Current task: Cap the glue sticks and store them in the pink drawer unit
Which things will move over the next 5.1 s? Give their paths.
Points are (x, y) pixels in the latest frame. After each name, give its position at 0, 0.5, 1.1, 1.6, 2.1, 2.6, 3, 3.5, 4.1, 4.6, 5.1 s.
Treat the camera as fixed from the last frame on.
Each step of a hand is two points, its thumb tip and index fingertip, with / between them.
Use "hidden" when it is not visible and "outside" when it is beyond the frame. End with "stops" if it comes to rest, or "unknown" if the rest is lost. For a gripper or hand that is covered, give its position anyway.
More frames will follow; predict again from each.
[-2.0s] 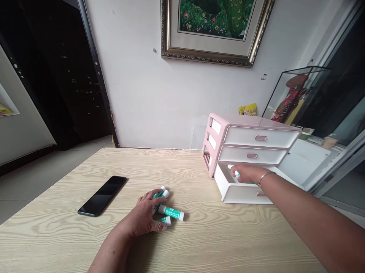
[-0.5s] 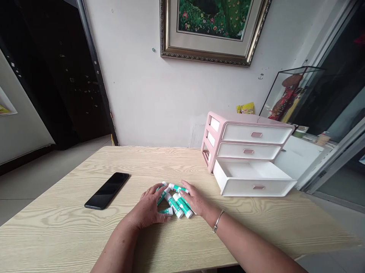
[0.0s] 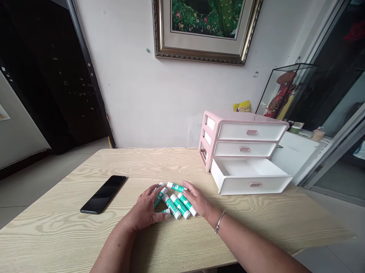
white bottom drawer with pink handle: (250, 177) (250, 177) (249, 177) (241, 168) stops
green and white glue stick: (157, 190) (157, 190) (157, 190) (157, 190) (157, 190) (157, 190) (157, 190) (157, 192) (156, 184) (172, 190) (177, 197)
left hand: (169, 216)/(166, 186) (168, 209)/(166, 186) (164, 199)/(163, 185) (164, 200)/(164, 186) (160, 193)/(161, 183) (149, 189)/(151, 190) (148, 193)/(148, 194) (152, 198)/(150, 200) (149, 176)/(151, 176) (172, 193)/(171, 187) (183, 201)/(183, 196)
right hand: (183, 190)/(181, 182) (201, 190)/(197, 187) (241, 190)/(250, 183) (232, 176)/(237, 169) (227, 176)/(232, 167) (188, 180)/(184, 174) (186, 182)/(183, 180) (187, 183)/(183, 182) (185, 183)/(181, 182) (181, 185)/(177, 183) (183, 185)/(179, 185)

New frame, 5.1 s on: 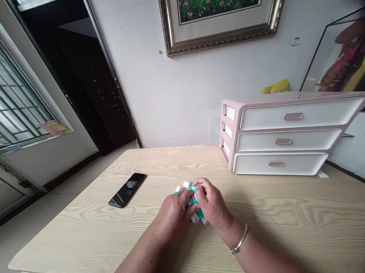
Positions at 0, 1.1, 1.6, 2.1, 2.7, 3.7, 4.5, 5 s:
green and white glue stick: (189, 200) (187, 219) (188, 201) (178, 201) (139, 191) stops
green and white glue stick: (177, 190) (177, 190) (177, 190) (177, 190) (177, 190) (177, 190) (177, 189) (196, 204)
small white cap: hidden hidden hidden (217, 187) (215, 181) (224, 186) (229, 192) (229, 192)
left hand: (198, 205)/(199, 198) (193, 214)/(187, 223) (195, 202)/(194, 195) (183, 195)/(188, 206) (143, 191)/(141, 188) (151, 185)/(148, 183) (180, 192)/(181, 187) (204, 206)/(203, 209)
right hand: (197, 186)/(193, 186) (195, 208)/(195, 216) (194, 185)/(193, 193) (217, 180)/(211, 182) (218, 171)/(213, 172) (230, 190)/(223, 186) (200, 180)/(196, 185) (200, 189)/(194, 191)

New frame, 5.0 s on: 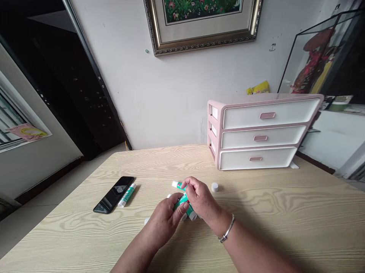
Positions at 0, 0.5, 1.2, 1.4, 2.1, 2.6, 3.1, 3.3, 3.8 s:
green and white glue stick: (181, 201) (147, 194) (132, 193) (131, 193) stops
green and white glue stick: (154, 219) (143, 221) (138, 204) (137, 209) (137, 209) (138, 207) (137, 199) (137, 195) (170, 203)
small white cap: hidden (199, 180) (199, 182) (198, 182) (198, 182) (223, 168) (223, 175) (223, 177) (222, 185)
left hand: (189, 203)/(189, 205) (150, 192)/(148, 195) (138, 192)/(133, 193) (136, 192)/(131, 198) (132, 193)/(128, 194) (133, 213)/(142, 203) unknown
right hand: (187, 187)/(181, 189) (202, 172)/(197, 172) (199, 173)/(196, 176) (199, 172)/(195, 177) (198, 173)/(195, 178) (221, 168)/(222, 167) (221, 179)/(220, 181) (211, 170)/(210, 172) (181, 183)/(179, 193)

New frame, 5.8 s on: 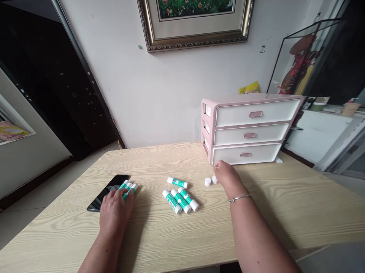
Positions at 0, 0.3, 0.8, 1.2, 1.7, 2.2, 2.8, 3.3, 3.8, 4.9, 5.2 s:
green and white glue stick: (178, 183) (178, 183) (177, 183) (178, 182) (171, 173) (168, 186) (178, 201) (176, 219) (141, 198) (134, 193) (135, 195)
left hand: (131, 191)/(127, 192) (130, 193)/(128, 193) (138, 193)/(138, 193) (142, 195)/(144, 195) (163, 185)/(165, 184) (170, 190)/(169, 186) (187, 203)/(184, 209) (178, 211)/(180, 225) (144, 199)/(142, 199) (136, 194)/(132, 194) (139, 195)/(136, 196)

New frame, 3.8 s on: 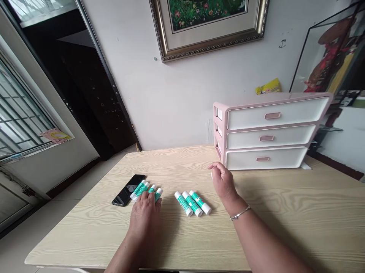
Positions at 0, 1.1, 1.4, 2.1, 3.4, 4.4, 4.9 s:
green and white glue stick: (156, 196) (150, 191) stops
green and white glue stick: (184, 203) (184, 203) (184, 203) (180, 202) (191, 201) (160, 195) (154, 196)
small white cap: (212, 175) hidden hidden (232, 181) stops
small white cap: hidden hidden hidden hidden hidden (214, 173) (236, 163)
left hand: (159, 198)/(157, 197) (151, 192)/(148, 192) (154, 193)/(152, 194) (182, 202)/(176, 193) (195, 199)/(196, 211) (163, 196)/(160, 196) (156, 196)/(153, 194)
right hand: (214, 168)/(209, 170) (234, 175)/(232, 173) (232, 178)/(231, 178) (199, 181)/(197, 184) (194, 188)/(190, 191) (217, 167)/(212, 168) (230, 161)/(233, 161)

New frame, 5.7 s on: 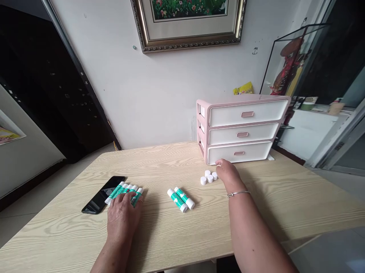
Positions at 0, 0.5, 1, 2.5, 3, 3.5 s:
green and white glue stick: (177, 200) (177, 200) (177, 200) (179, 204) (151, 200) (140, 197)
small white cap: hidden hidden hidden hidden (194, 172) (207, 160)
left hand: (140, 197)/(135, 195) (141, 198)/(137, 196) (161, 203)/(164, 196) (181, 195)/(185, 207) (153, 201)/(151, 202) (143, 197)/(137, 199)
right hand: (219, 168)/(215, 164) (203, 169)/(206, 166) (193, 174)/(192, 170) (180, 183)/(174, 186) (197, 165)/(193, 167) (208, 157)/(206, 157)

